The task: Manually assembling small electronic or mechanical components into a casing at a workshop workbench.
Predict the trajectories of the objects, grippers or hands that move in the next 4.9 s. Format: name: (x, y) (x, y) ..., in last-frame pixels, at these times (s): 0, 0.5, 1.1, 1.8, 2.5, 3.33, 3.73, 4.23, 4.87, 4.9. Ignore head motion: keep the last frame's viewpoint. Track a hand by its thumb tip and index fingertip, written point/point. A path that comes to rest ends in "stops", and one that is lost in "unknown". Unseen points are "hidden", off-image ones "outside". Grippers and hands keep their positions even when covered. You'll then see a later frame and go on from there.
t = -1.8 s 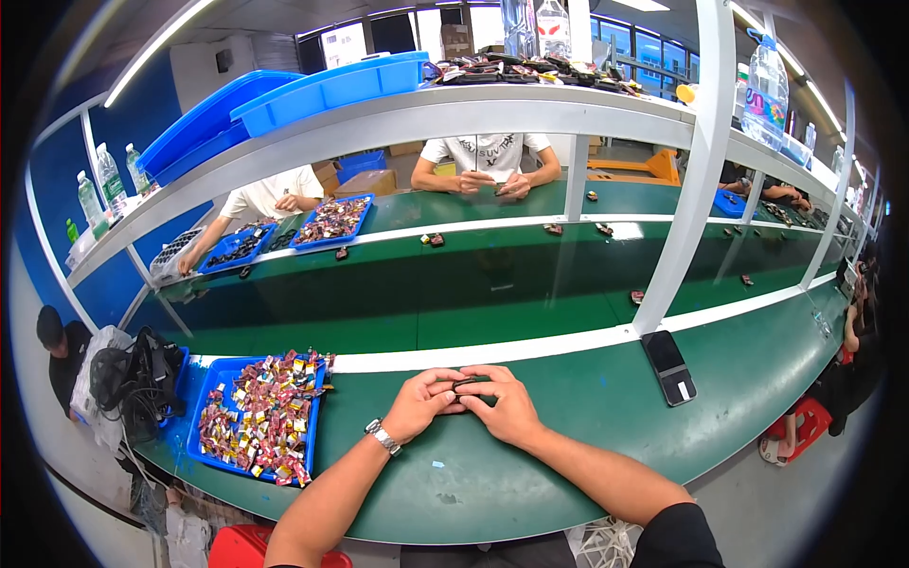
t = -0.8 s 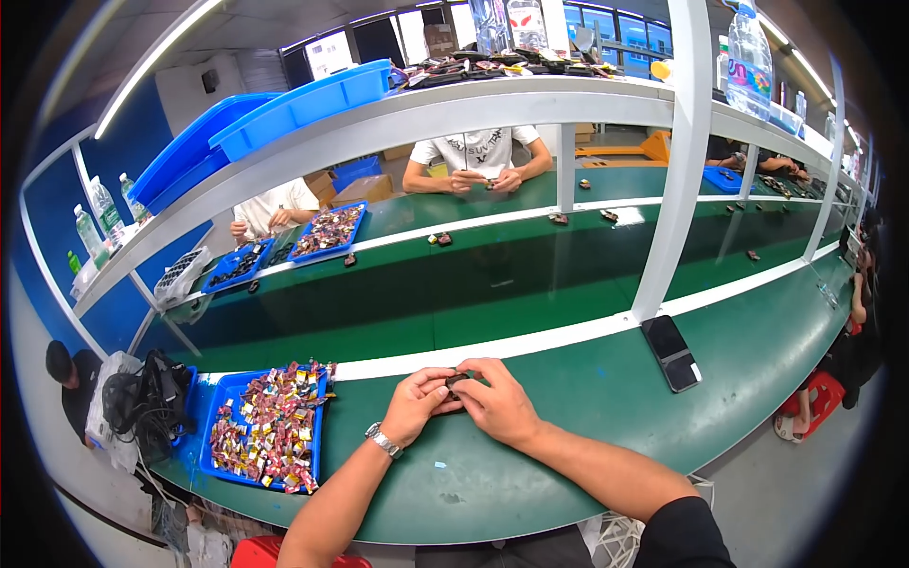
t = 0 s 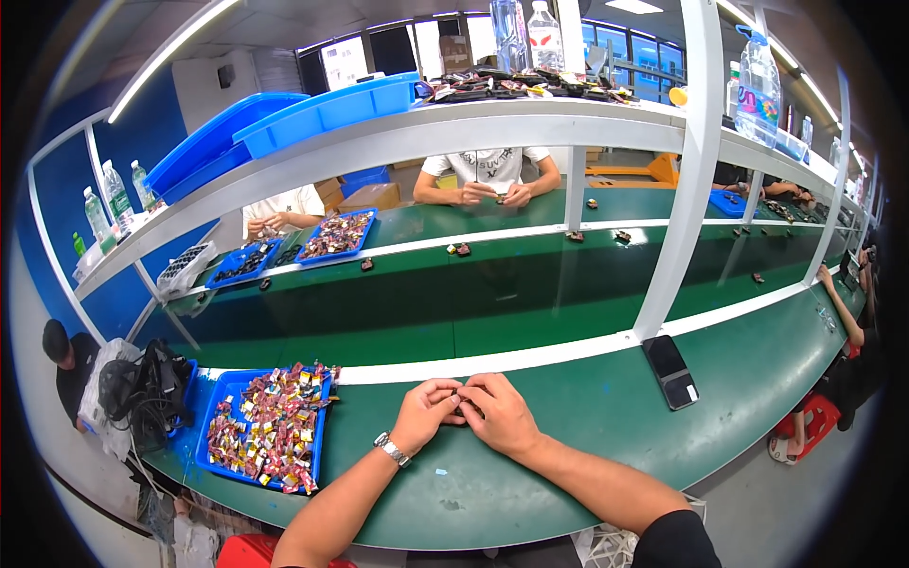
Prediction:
small black casing with red circuit board: (460, 400) (465, 406) (470, 393) (506, 363) (539, 334) stops
left hand: (457, 396)/(461, 387) (456, 397)/(458, 387) (456, 400)/(461, 385) (460, 425)/(465, 418) (473, 448)/(491, 431) (491, 454)/(478, 456) stops
right hand: (465, 401)/(463, 389) (468, 401)/(466, 393) (467, 399)/(472, 397) (470, 363)/(467, 337) (427, 498)/(393, 466) (476, 384)/(489, 384) (473, 398)/(507, 393) (466, 424)/(497, 428) (443, 493)/(417, 490) (443, 493)/(417, 491)

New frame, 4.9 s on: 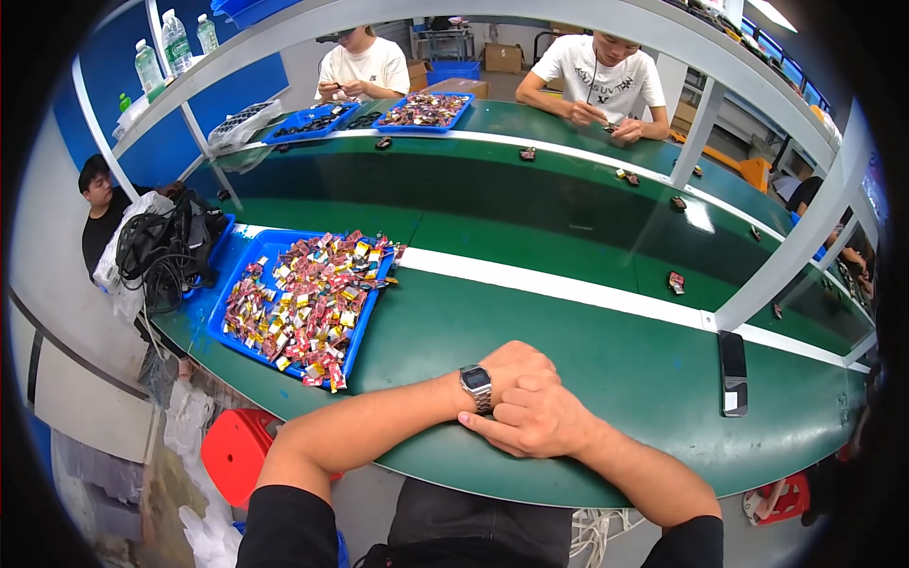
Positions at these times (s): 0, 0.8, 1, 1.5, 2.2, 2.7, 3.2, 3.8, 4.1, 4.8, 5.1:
left hand: (540, 395)/(534, 392) (533, 391)/(527, 389) (541, 393)/(537, 391) (535, 394)/(530, 391) (533, 393)/(531, 389) (510, 386)/(514, 377) (508, 382)/(514, 373) (544, 398)/(560, 385) (544, 400)/(556, 390) (520, 416)/(531, 407) (546, 403)/(557, 390)
right hand: (489, 425)/(463, 417) (478, 430)/(473, 418) (485, 436)/(486, 425) (481, 424)/(456, 407) (485, 423)/(475, 418) (476, 426)/(477, 383) (470, 437)/(483, 386) (517, 385)/(519, 349) (516, 389)/(515, 343) (483, 412)/(484, 370) (481, 424)/(479, 378)

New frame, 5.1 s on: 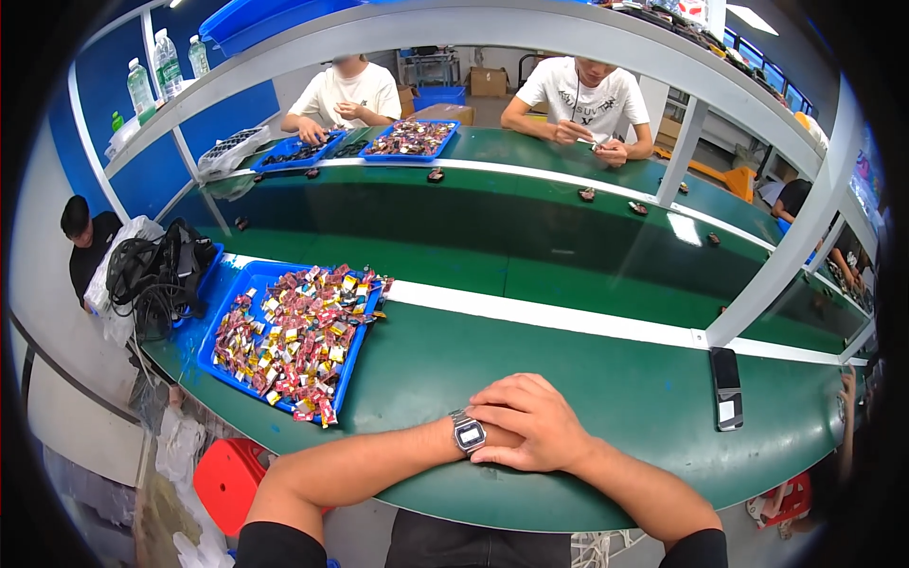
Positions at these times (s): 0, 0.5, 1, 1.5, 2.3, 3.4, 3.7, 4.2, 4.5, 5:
left hand: (541, 430)/(552, 417) (557, 434)/(562, 422) (552, 431)/(555, 427) (559, 428)/(564, 426) (550, 429)/(560, 420) (542, 407)/(519, 408) (528, 342)/(493, 355) (509, 318)/(479, 340) (511, 318)/(479, 340) (527, 334)/(496, 351)
right hand: (477, 454)/(473, 410) (519, 405)/(507, 382) (526, 414)/(510, 389) (528, 410)/(512, 387) (501, 436)/(493, 392) (534, 354)/(565, 366) (542, 351)/(569, 369) (525, 377)/(556, 388) (505, 428)/(493, 416) (498, 435)/(493, 428)

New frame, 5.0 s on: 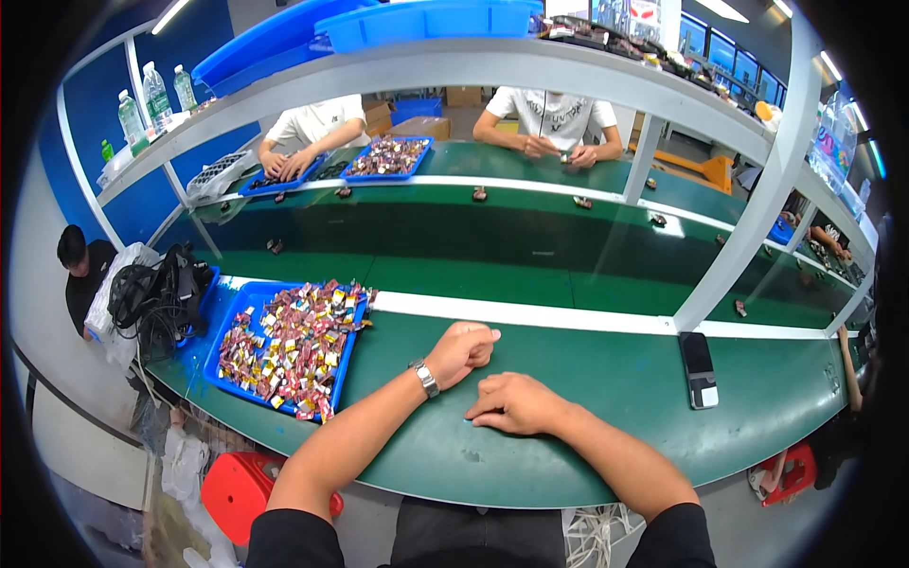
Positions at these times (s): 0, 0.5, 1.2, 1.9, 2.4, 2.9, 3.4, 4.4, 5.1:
small black casing with red circuit board: (274, 246) (274, 246) (274, 246) (274, 246) (274, 246) (274, 246) (274, 246) (321, 244) (469, 307)
left hand: (495, 332)/(469, 349) (502, 346)/(477, 364) (496, 331)/(501, 340) (503, 334)/(483, 355) (492, 342)/(469, 365) (483, 343)/(455, 363) (481, 329)/(455, 353) (320, 250)/(318, 237) (469, 302)/(469, 281)
right hand: (477, 425)/(472, 419) (467, 416)/(462, 411) (490, 359)/(485, 363) (524, 324)/(519, 338) (508, 352)/(509, 347) (514, 350)/(508, 340) (507, 358)/(509, 346) (508, 358)/(510, 353) (475, 424)/(480, 418)

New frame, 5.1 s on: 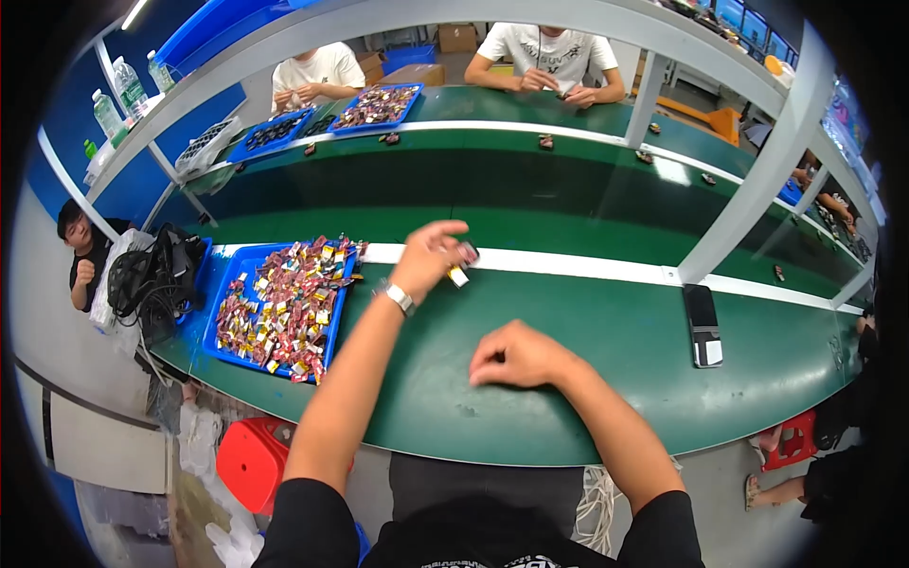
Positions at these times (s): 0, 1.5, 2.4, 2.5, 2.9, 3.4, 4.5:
small black casing with red circuit board: (463, 257) (502, 292) stops
left hand: (465, 250)/(465, 228) (491, 291)/(499, 277) (493, 301)/(500, 285) (492, 300)/(499, 288) (489, 296)/(495, 279) (485, 291)/(488, 285) (492, 296)/(496, 281)
right hand: (474, 379)/(479, 372) (509, 309)/(515, 300) (505, 309)/(504, 300) (504, 313)/(502, 303) (501, 306)/(501, 298) stops

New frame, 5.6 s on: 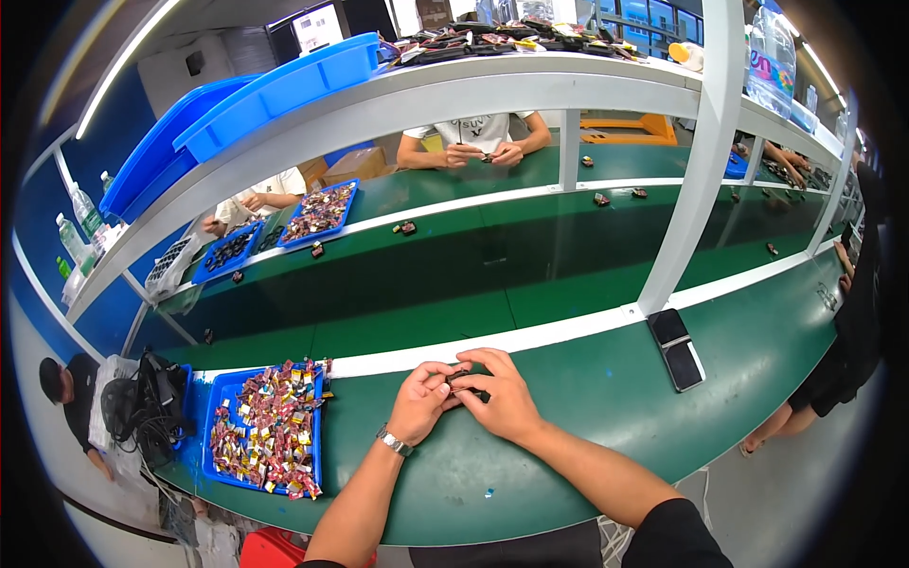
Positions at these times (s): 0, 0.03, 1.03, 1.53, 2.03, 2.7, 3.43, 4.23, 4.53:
small black casing with red circuit board: (459, 381) (459, 381) (458, 380) (462, 381) (458, 379) (456, 383) (458, 383) (505, 320) (498, 325)
left hand: (448, 385)/(449, 370) (447, 385)/(448, 369) (445, 386)/(444, 372) (446, 388)/(448, 373) (445, 385)/(444, 370) (451, 382)/(456, 366) (454, 381)/(458, 366) (462, 370)/(469, 359) (453, 382)/(457, 370)
right hand: (459, 394)/(454, 383) (460, 393)/(456, 382) (462, 395)/(456, 385) (458, 396)/(451, 386) (463, 390)/(461, 382) (466, 384)/(462, 376) (472, 385)/(466, 376) (513, 318)/(522, 295) (466, 387)/(478, 383)

